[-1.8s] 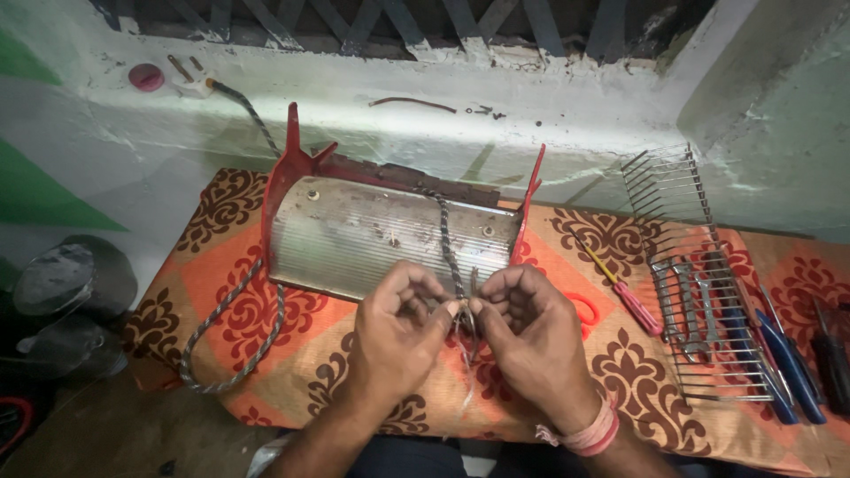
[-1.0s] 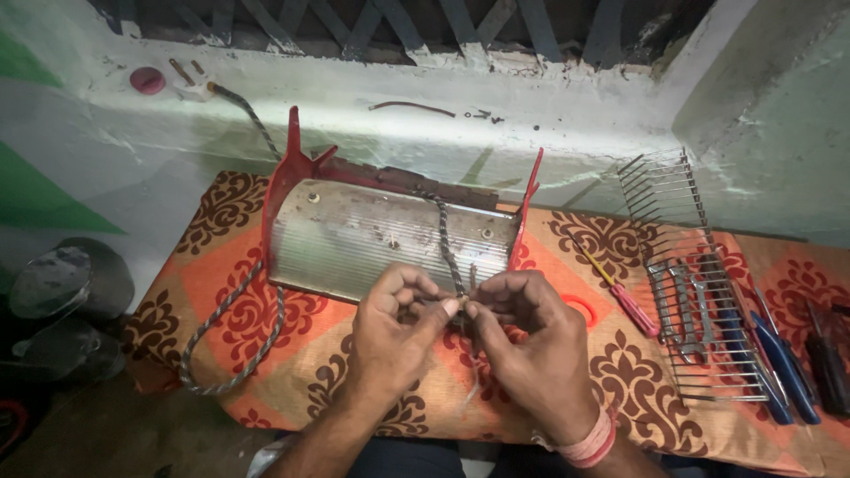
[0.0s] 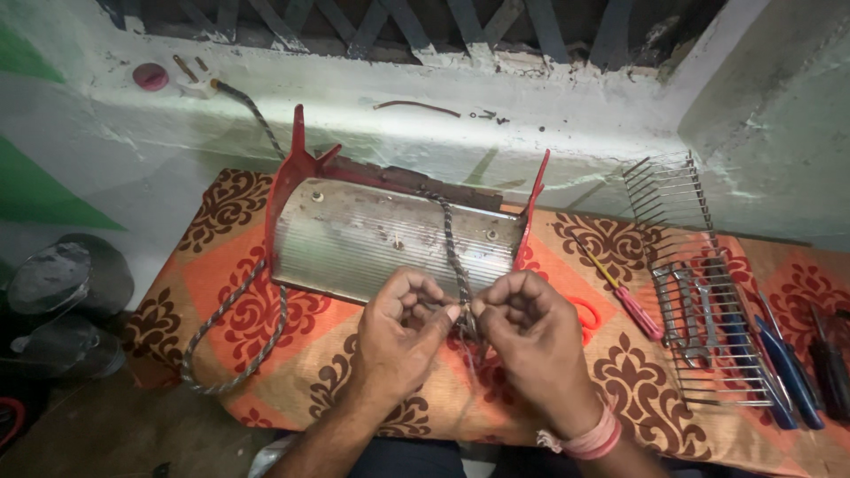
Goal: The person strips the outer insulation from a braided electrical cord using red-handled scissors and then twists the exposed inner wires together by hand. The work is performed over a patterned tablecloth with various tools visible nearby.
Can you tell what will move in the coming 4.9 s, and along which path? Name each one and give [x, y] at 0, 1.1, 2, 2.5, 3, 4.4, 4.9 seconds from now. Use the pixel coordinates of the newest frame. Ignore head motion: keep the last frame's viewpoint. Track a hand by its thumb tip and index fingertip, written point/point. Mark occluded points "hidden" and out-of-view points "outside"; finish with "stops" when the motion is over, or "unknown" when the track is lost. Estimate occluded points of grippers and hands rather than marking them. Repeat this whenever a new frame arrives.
braided electrical cord: [460, 272] [454, 272] [455, 270] [455, 267] [452, 255] stops
left hand: [454, 312]/[442, 299] [457, 310]/[442, 296] [457, 292]/[432, 279] [457, 280]/[436, 261] [453, 268]/[451, 282] [455, 280]/[461, 285] [454, 279]/[461, 285]
right hand: [482, 308]/[491, 300] [484, 309]/[497, 310] [471, 316]/[477, 299] [468, 315]/[471, 298] [474, 312]/[476, 306] [475, 304]/[473, 297] [471, 309]/[464, 304]

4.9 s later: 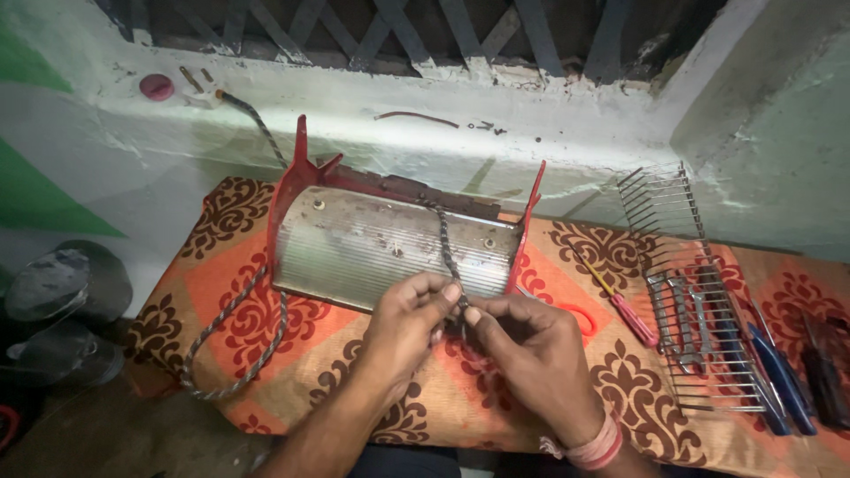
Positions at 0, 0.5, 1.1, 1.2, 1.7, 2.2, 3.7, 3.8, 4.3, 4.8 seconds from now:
left hand: [457, 286]/[463, 293] [453, 309]/[449, 290] [460, 321]/[449, 304] [457, 321]/[448, 304] [458, 321]/[453, 304] [457, 315]/[453, 309] [464, 321]/[469, 306] [463, 322]/[469, 307] [465, 328]/[467, 309] [457, 322]/[463, 307]
right hand: [474, 316]/[467, 311] [476, 318]/[472, 305] [480, 315]/[487, 295] [477, 316]/[488, 296] [474, 320]/[489, 301] [484, 312]/[493, 288] [469, 341]/[491, 302] [475, 340]/[494, 302] [497, 331]/[500, 297] [506, 318]/[513, 305]

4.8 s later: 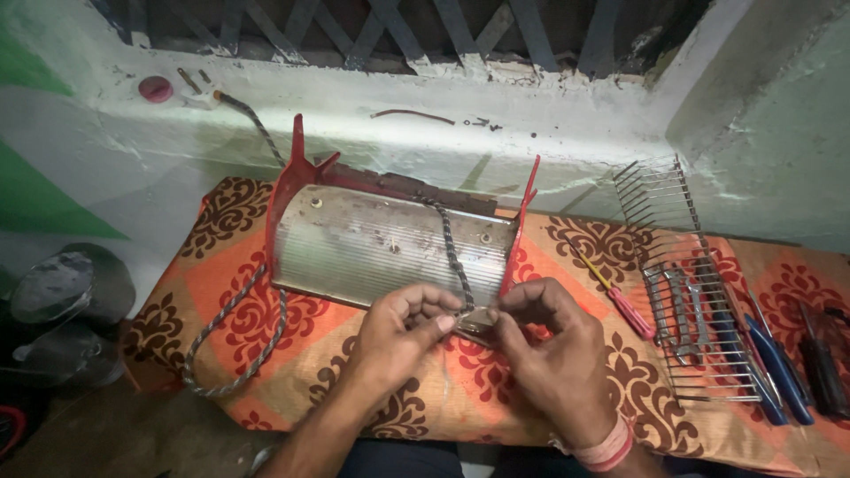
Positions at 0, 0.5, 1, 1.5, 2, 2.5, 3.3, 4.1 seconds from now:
right hand: [502, 315]/[509, 302] [482, 324]/[489, 307] [485, 318]/[494, 293] [487, 308]/[503, 312] [497, 319]/[501, 306] [487, 341]/[486, 311] [513, 311]/[510, 296] [482, 316]/[480, 300]

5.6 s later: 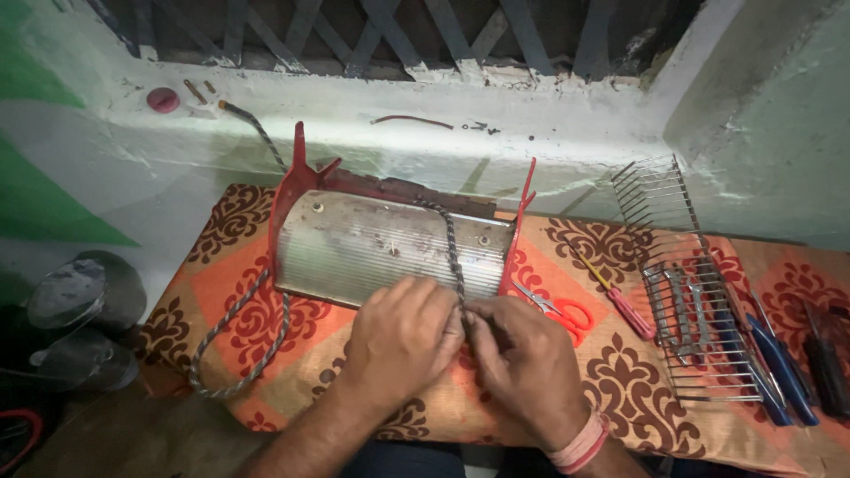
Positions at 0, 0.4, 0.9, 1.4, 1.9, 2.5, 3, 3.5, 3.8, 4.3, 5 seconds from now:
red-handled scissors: [554, 311] [554, 311] [554, 311] [554, 311] [554, 311] [553, 313] [542, 325] [488, 353] [480, 351] [479, 349] [474, 347]
left hand: [456, 318]/[446, 304] [449, 318]/[449, 311] [448, 311]/[452, 306] [455, 302]/[463, 299] [455, 311]/[456, 304] [450, 321]/[461, 297] [454, 318]/[462, 307] [456, 314]/[469, 305] [458, 315]/[471, 301] [458, 312]/[471, 301] [459, 316]/[461, 305]
right hand: [474, 321]/[472, 304] [477, 317]/[476, 306] [481, 331]/[480, 311] [466, 352]/[466, 332] [506, 337]/[515, 341] [571, 327]/[587, 319] [571, 345]/[535, 337] [504, 374]/[484, 386] [499, 365]/[479, 389] [500, 362]/[483, 384] [491, 363]/[485, 381]

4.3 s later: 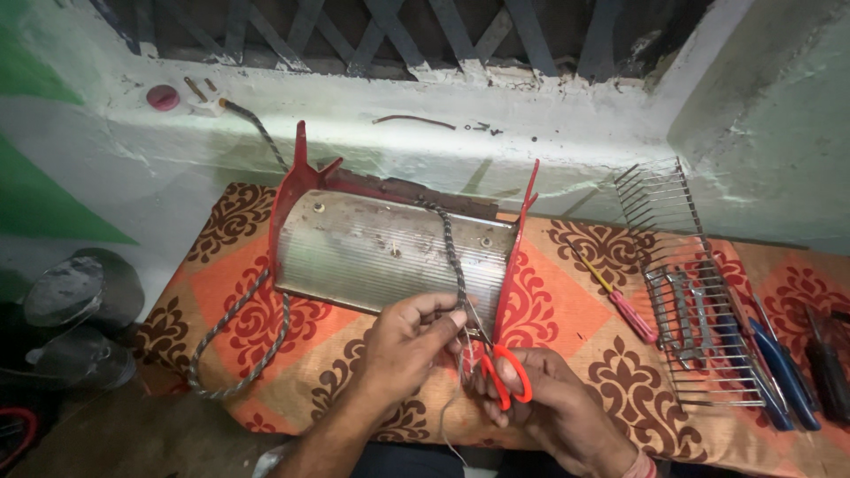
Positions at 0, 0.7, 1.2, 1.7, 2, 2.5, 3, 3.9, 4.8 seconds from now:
braided electrical cord: [460, 276] [457, 277] [454, 276] [452, 276] [451, 275] [452, 274] [455, 275] [448, 275] [443, 272]
red-handled scissors: [490, 356] [486, 353] [488, 354] [486, 351] [486, 349] [490, 347] [491, 348] [472, 353] [478, 359]
left hand: [462, 315]/[475, 304] [463, 318]/[465, 307] [455, 320]/[457, 309] [448, 320]/[451, 311] [445, 320]/[451, 309] [444, 321]/[449, 310] [444, 319]/[450, 306] [447, 324]/[466, 307] [437, 292]/[452, 303]
right hand: [504, 366]/[487, 388] [495, 367]/[488, 385] [496, 361]/[492, 388] [500, 360]/[494, 393] [491, 369]/[495, 389] [503, 359]/[497, 384] [502, 365]/[498, 384] [472, 384]/[486, 368] [477, 390]/[495, 373]

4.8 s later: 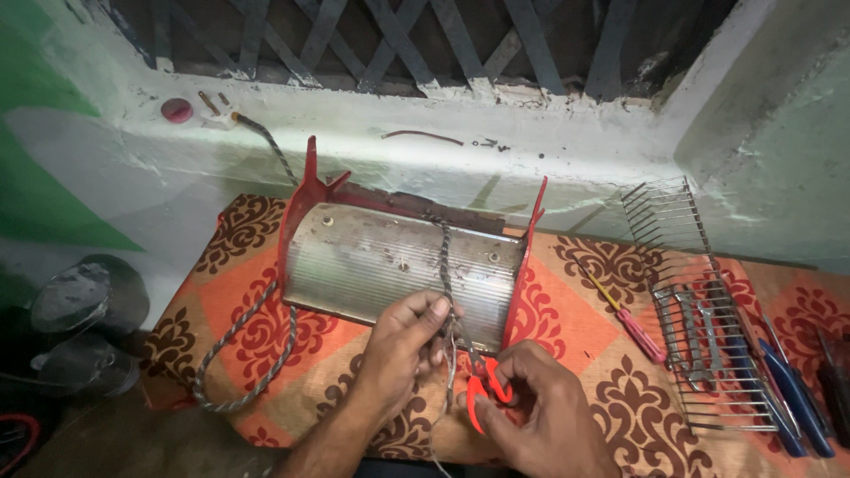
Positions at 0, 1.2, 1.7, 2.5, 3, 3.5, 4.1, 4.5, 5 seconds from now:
right hand: [479, 403]/[497, 386] [476, 403]/[498, 387] [475, 403]/[497, 390] [475, 402]/[496, 389] [479, 399]/[501, 395] [492, 396]/[512, 394] [488, 411]/[508, 400] stops

